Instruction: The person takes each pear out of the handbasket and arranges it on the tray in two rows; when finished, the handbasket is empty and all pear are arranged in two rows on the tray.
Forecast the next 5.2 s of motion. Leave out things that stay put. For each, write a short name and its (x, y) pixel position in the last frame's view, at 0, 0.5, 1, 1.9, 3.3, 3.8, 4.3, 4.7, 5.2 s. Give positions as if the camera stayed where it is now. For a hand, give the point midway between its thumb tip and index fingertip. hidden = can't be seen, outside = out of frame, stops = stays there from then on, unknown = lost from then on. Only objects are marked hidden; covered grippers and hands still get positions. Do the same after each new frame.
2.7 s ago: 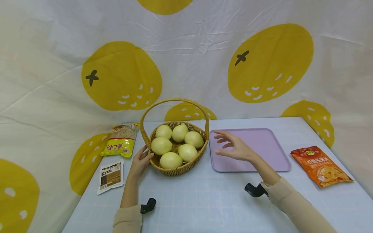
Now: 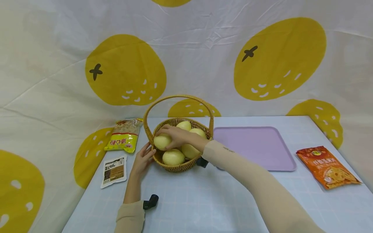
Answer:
pale yellow pear: (163, 141) (180, 140) (207, 141) (230, 132) (222, 131) stops
right hand: (158, 143) (176, 142) (204, 142) (227, 133) (219, 130) (217, 136) (194, 140) (178, 144) (171, 153)

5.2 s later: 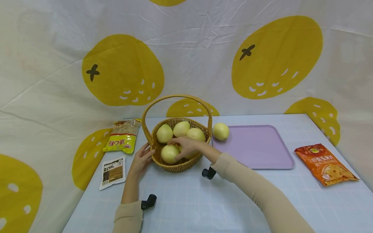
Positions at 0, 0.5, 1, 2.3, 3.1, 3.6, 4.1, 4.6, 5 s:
pale yellow pear: (170, 154) (169, 154) (170, 151) (235, 131) stops
right hand: (170, 153) (166, 156) (169, 150) (237, 130) (237, 129) (235, 128) (234, 129) (234, 126) (228, 128)

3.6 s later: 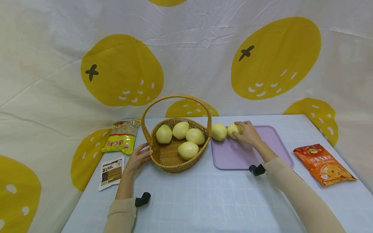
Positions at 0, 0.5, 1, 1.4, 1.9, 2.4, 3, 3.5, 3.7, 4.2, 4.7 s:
pale yellow pear: (188, 151) (188, 151) (188, 151) (188, 151) (188, 151) (188, 151) (187, 151) (186, 148) (188, 144) (200, 142) (226, 136)
right hand: (235, 129) (234, 129) (234, 126) (227, 128) (205, 138) (187, 145) (182, 152) (183, 150) (185, 145) (197, 143) (225, 138)

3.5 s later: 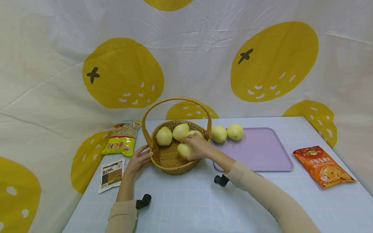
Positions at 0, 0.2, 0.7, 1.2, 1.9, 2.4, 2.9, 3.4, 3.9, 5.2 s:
pale yellow pear: (186, 150) (188, 146) (200, 144) (226, 138) (255, 127) (255, 131) (252, 131) stops
right hand: (183, 151) (185, 147) (198, 145) (225, 139) (255, 126) (255, 129) (250, 129) (249, 131) (249, 128) (241, 128)

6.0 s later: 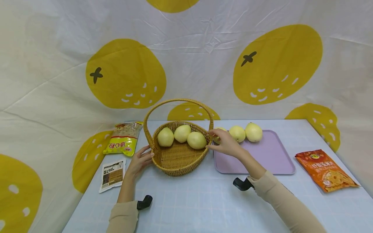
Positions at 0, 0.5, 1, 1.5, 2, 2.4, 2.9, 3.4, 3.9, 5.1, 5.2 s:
pale yellow pear: (196, 140) (196, 140) (195, 140) (193, 143) (191, 141) (196, 138) (215, 143) (239, 148) (236, 154) (222, 154) (222, 154)
right hand: (207, 140) (192, 142) (190, 141) (189, 143) (188, 142) (193, 138) (212, 143) (237, 147) (234, 154) (221, 154) (221, 154)

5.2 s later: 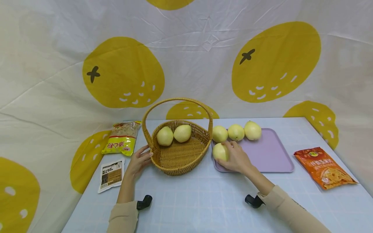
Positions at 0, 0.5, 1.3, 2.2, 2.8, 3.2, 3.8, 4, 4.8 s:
pale yellow pear: (182, 133) (182, 133) (182, 133) (182, 134) (182, 138) (183, 141) (183, 139) (187, 139) (214, 139)
right hand: (220, 153) (220, 154) (191, 139) (181, 135) (181, 138) (179, 141) (179, 137) (183, 137) (211, 138)

